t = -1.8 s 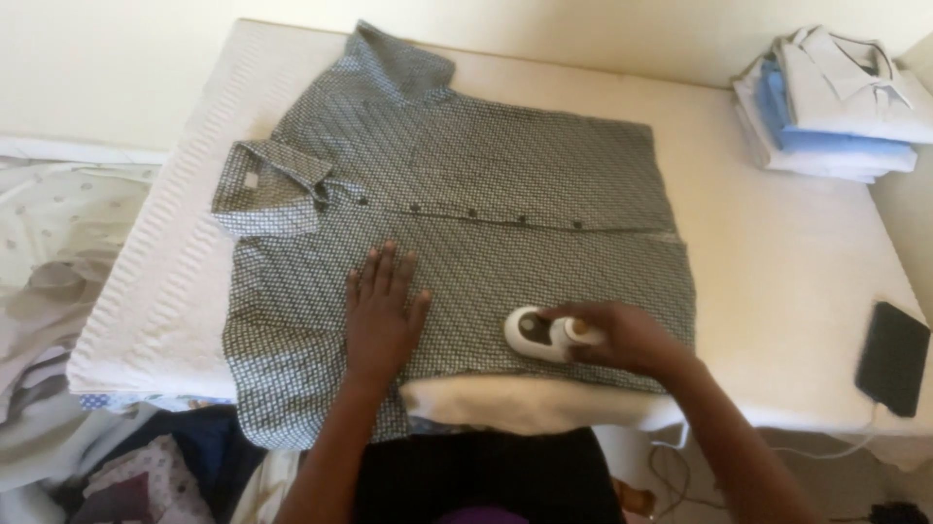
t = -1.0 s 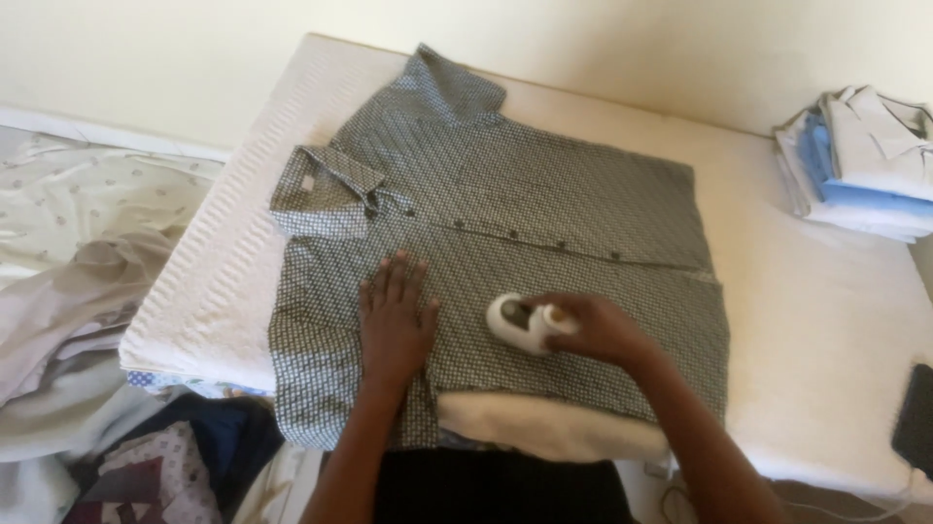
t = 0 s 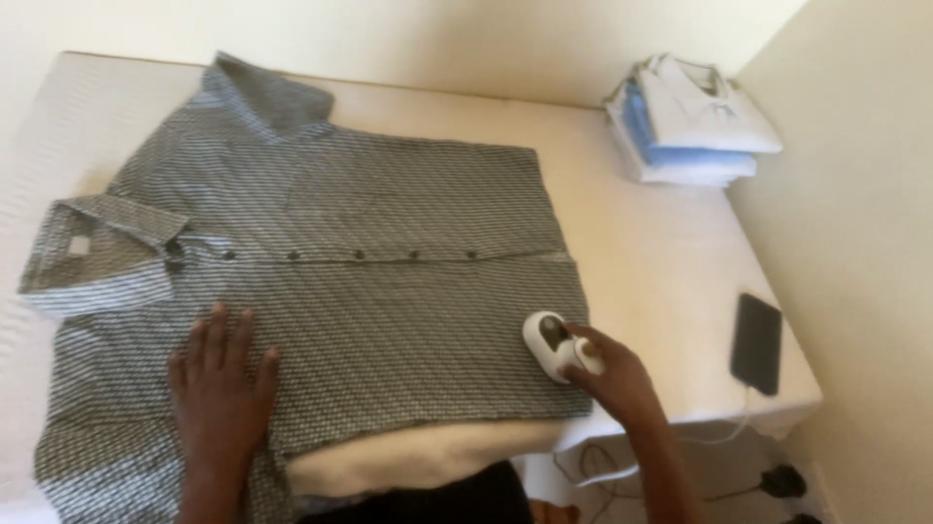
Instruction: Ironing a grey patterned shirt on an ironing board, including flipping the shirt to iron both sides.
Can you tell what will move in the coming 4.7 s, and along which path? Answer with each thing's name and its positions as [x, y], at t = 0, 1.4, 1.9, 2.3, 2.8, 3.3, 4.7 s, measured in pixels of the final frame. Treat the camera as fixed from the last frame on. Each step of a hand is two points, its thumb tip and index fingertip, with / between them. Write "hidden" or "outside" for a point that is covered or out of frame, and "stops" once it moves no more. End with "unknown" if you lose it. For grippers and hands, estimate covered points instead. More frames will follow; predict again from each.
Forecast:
grey patterned shirt: [328, 274] [335, 277] [335, 308] [335, 338] stops
small white handheld iron: [558, 346] [656, 286] [656, 286] [656, 286] [656, 286] [656, 286] [510, 307]
left hand: [274, 354]/[244, 312] [61, 387]/[47, 393] [25, 445]/[3, 454] outside [367, 276]/[351, 243] [370, 268]/[352, 233] [351, 294]/[334, 255]
right hand: [561, 370]/[567, 330] [579, 301]/[584, 296] [606, 335]/[608, 332] [601, 376]/[614, 363] [443, 274]/[460, 228] [532, 244]/[561, 220] [518, 323]/[516, 293]

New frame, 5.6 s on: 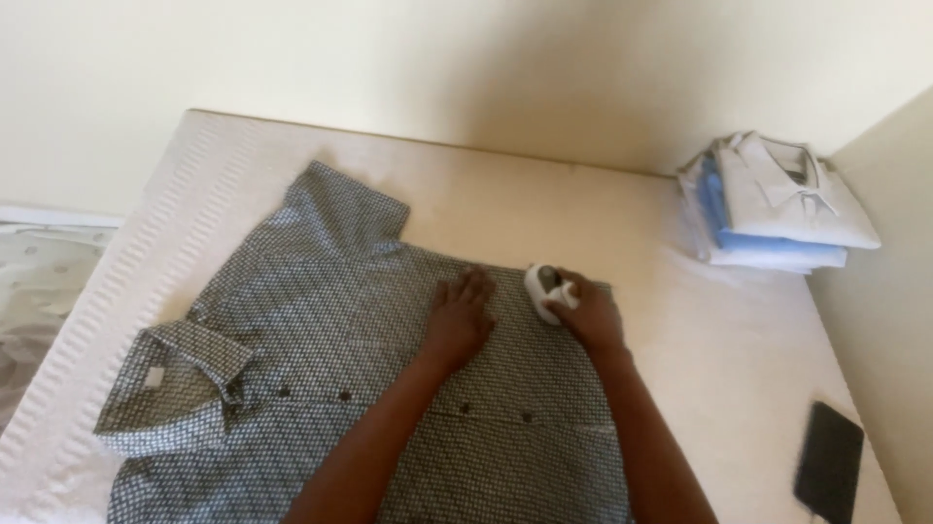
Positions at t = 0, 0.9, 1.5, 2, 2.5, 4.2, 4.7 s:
small white handheld iron: [550, 293] [563, 377] [494, 322] [426, 309] [408, 279] [345, 372] [297, 368]
left hand: [498, 318]/[495, 282] [483, 307]/[473, 266] [393, 294]/[383, 261] [376, 288]/[372, 258] [364, 291]/[363, 265] unknown
right hand: [543, 302]/[559, 270] [566, 393]/[570, 351] [498, 338]/[498, 296] [431, 323]/[425, 282] [410, 292]/[408, 253] [356, 392]/[337, 347] [308, 385]/[289, 338]

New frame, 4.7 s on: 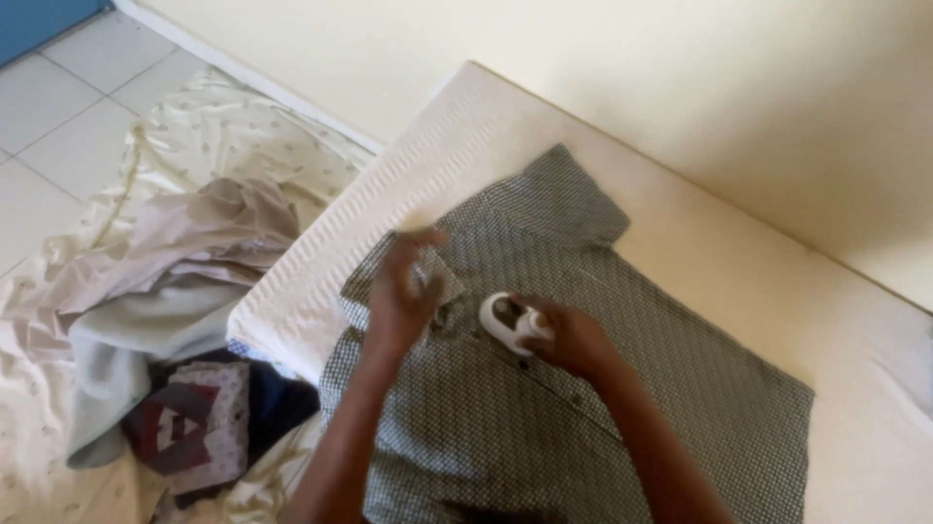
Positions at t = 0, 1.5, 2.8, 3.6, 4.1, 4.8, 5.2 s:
grey patterned shirt: [554, 378] [556, 363] [549, 341] [547, 340] [547, 339] [545, 347] [544, 347]
small white handheld iron: [512, 323] [465, 248] [525, 215] [547, 170] [529, 195] [603, 214] [581, 209]
left hand: [436, 277]/[438, 241] [383, 244]/[387, 234] [476, 196]/[467, 198] [484, 201]/[474, 192] stops
right hand: [519, 343]/[514, 295] [464, 265]/[465, 221] [524, 227]/[530, 195] [541, 180]/[556, 152] [521, 205]/[533, 179] [596, 220]/[615, 195] [577, 221]/[592, 190]

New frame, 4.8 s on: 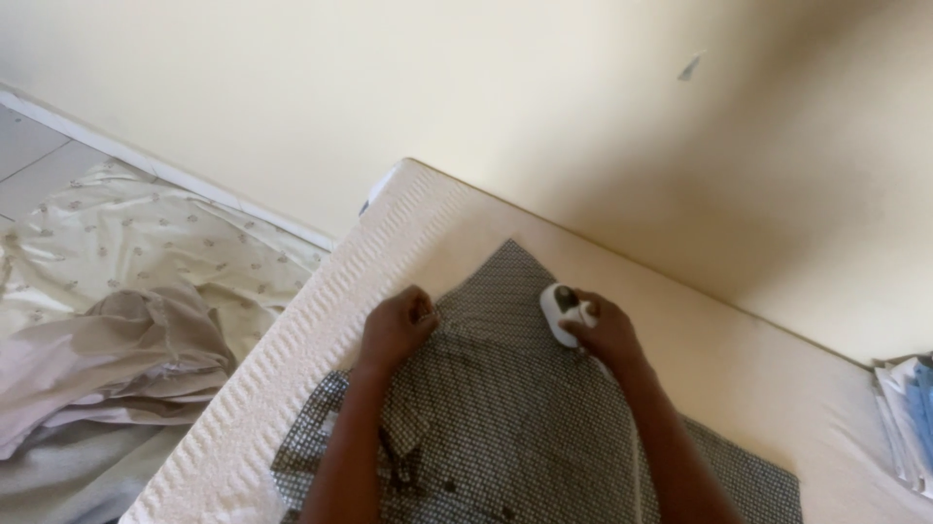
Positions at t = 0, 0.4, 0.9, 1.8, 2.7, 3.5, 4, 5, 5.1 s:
small white handheld iron: [566, 314] [544, 314] [532, 273] [485, 319] [488, 381] [439, 357] [409, 387] [461, 352] [458, 343]
left hand: [440, 320]/[427, 312] [438, 319]/[427, 311] [436, 319]/[427, 311] [431, 314]/[425, 303] [425, 319]/[423, 300] [382, 349]/[386, 335] [369, 333]/[375, 331] [382, 325]/[379, 319] [383, 326]/[380, 320]
right hand: [561, 323]/[575, 292] [543, 329]/[552, 292] [528, 284]/[539, 251] [487, 335]/[489, 293] [499, 402]/[489, 354] [449, 382]/[441, 330] [419, 417]/[408, 360] [464, 375]/[466, 327] [463, 362]/[465, 317]

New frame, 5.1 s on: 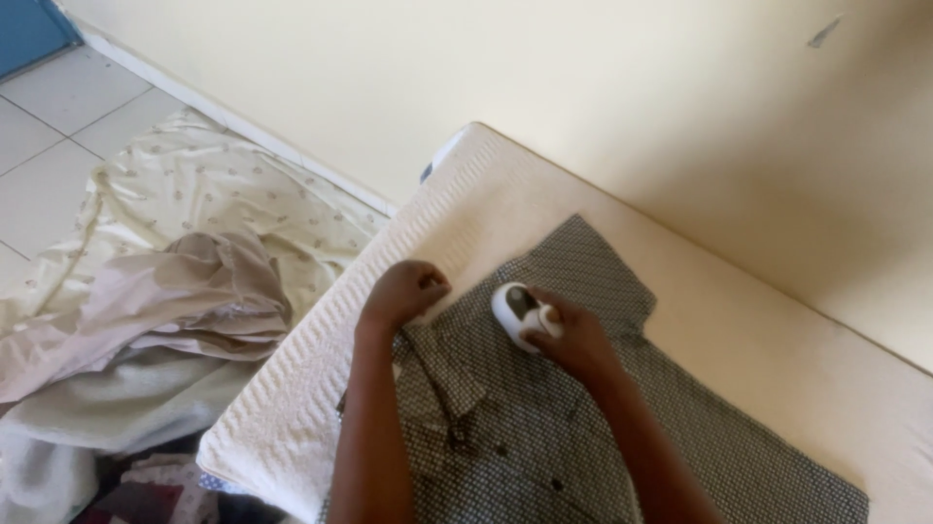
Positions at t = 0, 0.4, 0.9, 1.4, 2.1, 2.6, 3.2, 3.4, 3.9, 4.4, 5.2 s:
grey patterned shirt: [569, 442] [570, 447] [572, 450] [597, 477] [596, 484] [600, 489] [601, 506] stops
small white handheld iron: [522, 316] [516, 317] [520, 397] [520, 376] [574, 445] [511, 468] [514, 484] [513, 488] [576, 475] [581, 465] [648, 447]
left hand: [449, 291]/[444, 285] [460, 304]/[452, 298] [457, 296]/[451, 292] [406, 391]/[400, 377] [455, 403]/[443, 406] [461, 407]/[449, 413] [463, 439]/[449, 435] stops
right hand: [526, 335]/[530, 290] [521, 340]/[523, 291] [522, 421]/[524, 371] [523, 404]/[523, 347] [583, 475]/[572, 412] [523, 500]/[507, 434] outside/[509, 449] outside/[505, 455] [615, 518]/[566, 448] [607, 491]/[566, 434] [659, 483]/[644, 419]

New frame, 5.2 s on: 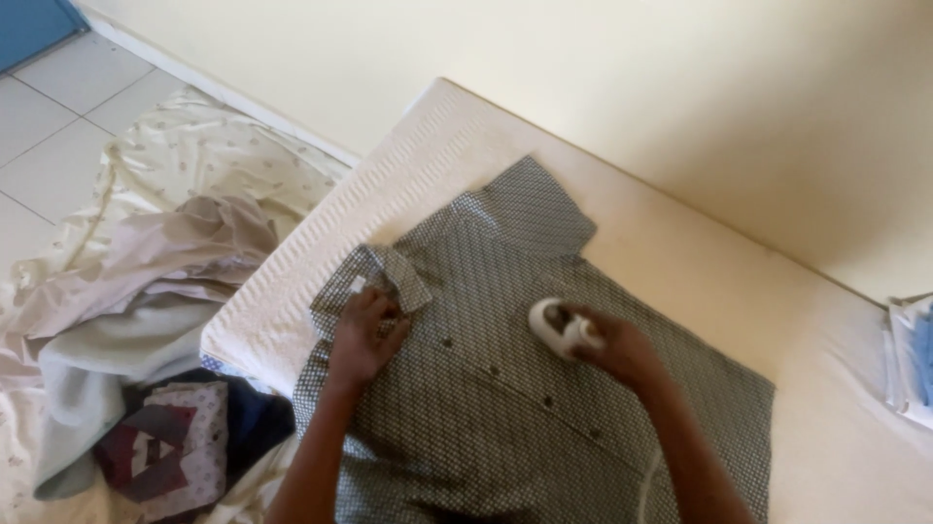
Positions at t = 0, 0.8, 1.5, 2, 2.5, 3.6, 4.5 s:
small white handheld iron: [561, 327] [592, 345] [642, 399] [698, 355] [752, 392] outside hidden
left hand: [410, 318]/[398, 320] [471, 336]/[461, 298] [511, 343]/[511, 307] [514, 341]/[512, 309] [517, 342]/[515, 309] [512, 349]/[513, 315] [333, 386]/[313, 354]
right hand: [568, 354]/[560, 307] [592, 369]/[597, 323] [642, 420]/[649, 376] [692, 369]/[712, 337] [744, 405]/[773, 375] outside [456, 254]/[452, 224]

